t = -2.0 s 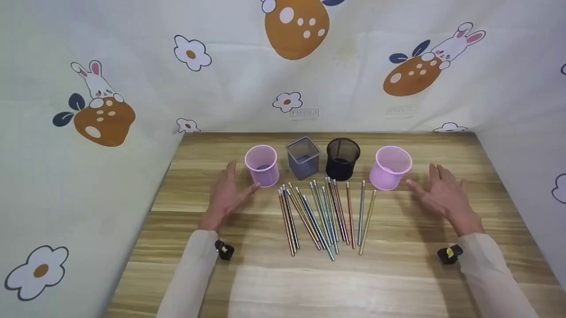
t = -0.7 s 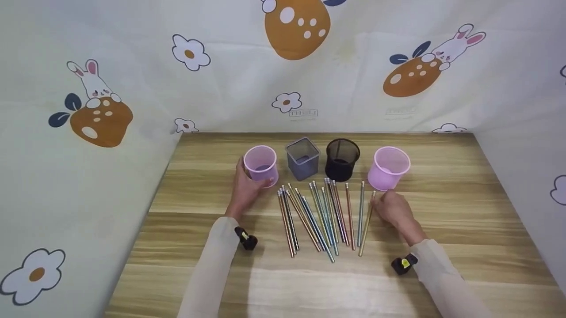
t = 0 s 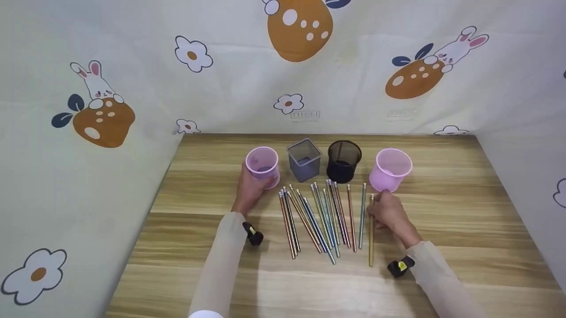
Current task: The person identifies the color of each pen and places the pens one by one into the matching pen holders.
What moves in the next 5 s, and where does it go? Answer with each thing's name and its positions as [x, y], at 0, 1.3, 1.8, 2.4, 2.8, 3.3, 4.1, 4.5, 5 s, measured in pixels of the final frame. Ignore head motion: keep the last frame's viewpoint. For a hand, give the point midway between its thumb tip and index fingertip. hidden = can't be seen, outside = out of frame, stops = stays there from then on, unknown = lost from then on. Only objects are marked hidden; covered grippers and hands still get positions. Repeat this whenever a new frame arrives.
yellow pencil: [371, 231] [330, 162] [302, 150] [283, 154] [276, 160] stops
right hand: [369, 212] [327, 155] [316, 133] [295, 139] [287, 147] [285, 153] [297, 154] [312, 163] [334, 176]

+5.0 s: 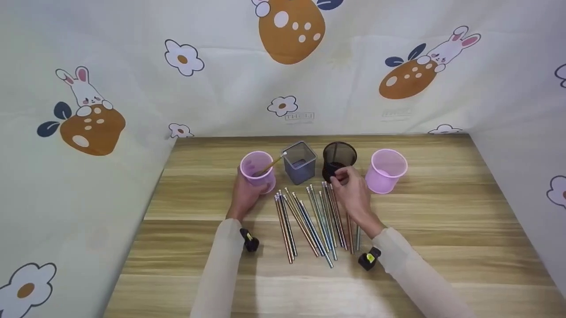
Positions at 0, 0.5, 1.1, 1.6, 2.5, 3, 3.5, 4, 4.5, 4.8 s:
teal pencil: [358, 232] [358, 232] [358, 218] [358, 215] [342, 192] [336, 185] [337, 162] [334, 151] [327, 143] [323, 144]
left hand: [256, 177] [257, 177] [257, 176] [256, 177] [256, 177] [256, 177] [251, 175] [269, 185] [289, 180] [292, 170]
right hand: [330, 179] [352, 196] [358, 201] [353, 192] [341, 166] [340, 159] [342, 145] [345, 132] [348, 122] [343, 123]

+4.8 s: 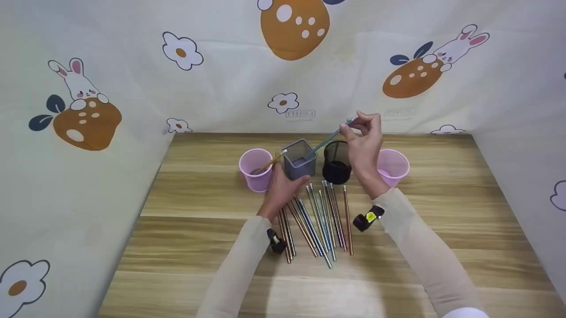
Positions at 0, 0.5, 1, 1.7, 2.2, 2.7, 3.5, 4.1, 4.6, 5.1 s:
teal pencil: [325, 143] [321, 146] [317, 152] [310, 155] stops
teal pencil: [327, 225] [327, 225] [327, 225] [327, 225] [327, 225] [327, 225] [327, 225] [329, 229] [333, 220] [327, 203]
right hand: [345, 122] [338, 128] [330, 137] [323, 146] [330, 150] [321, 179] [318, 199] [320, 198] [319, 188] [321, 170]

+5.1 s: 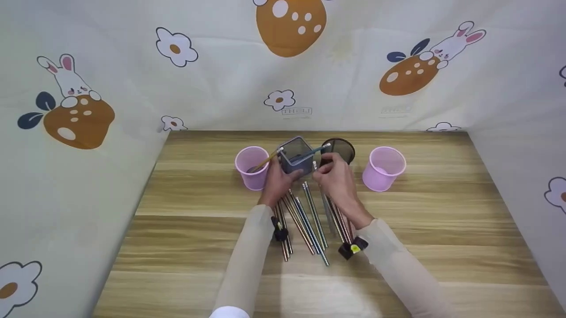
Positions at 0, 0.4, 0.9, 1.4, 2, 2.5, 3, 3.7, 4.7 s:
teal pencil: [324, 201] [324, 184] [320, 161] [322, 144] [315, 150] [310, 151] stops
right hand: [317, 168] [319, 151] [325, 136] [341, 122] [329, 136] [323, 147] [323, 158] [309, 191] [312, 194]

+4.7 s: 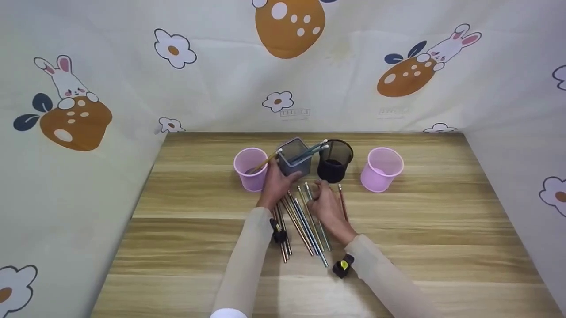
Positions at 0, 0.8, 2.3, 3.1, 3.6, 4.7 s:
teal pencil: [317, 217] [321, 185] [312, 151] [308, 155] stops
right hand: [310, 195] [323, 162] [327, 144] [322, 149] [320, 169] [301, 217]

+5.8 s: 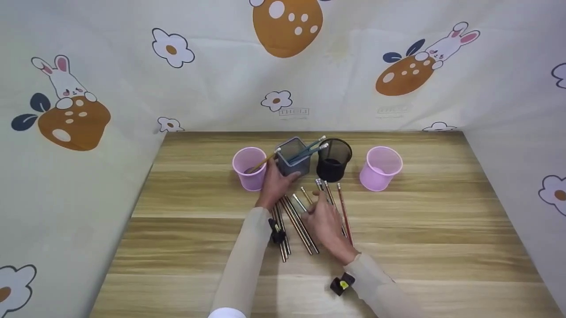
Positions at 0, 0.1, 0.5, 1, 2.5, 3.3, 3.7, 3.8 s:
teal pencil: [314, 223] [316, 218] [322, 198] [325, 174] [311, 151] [306, 155] stops
right hand: [305, 205] [308, 202] [322, 172] [330, 156] [326, 142] [318, 150] stops

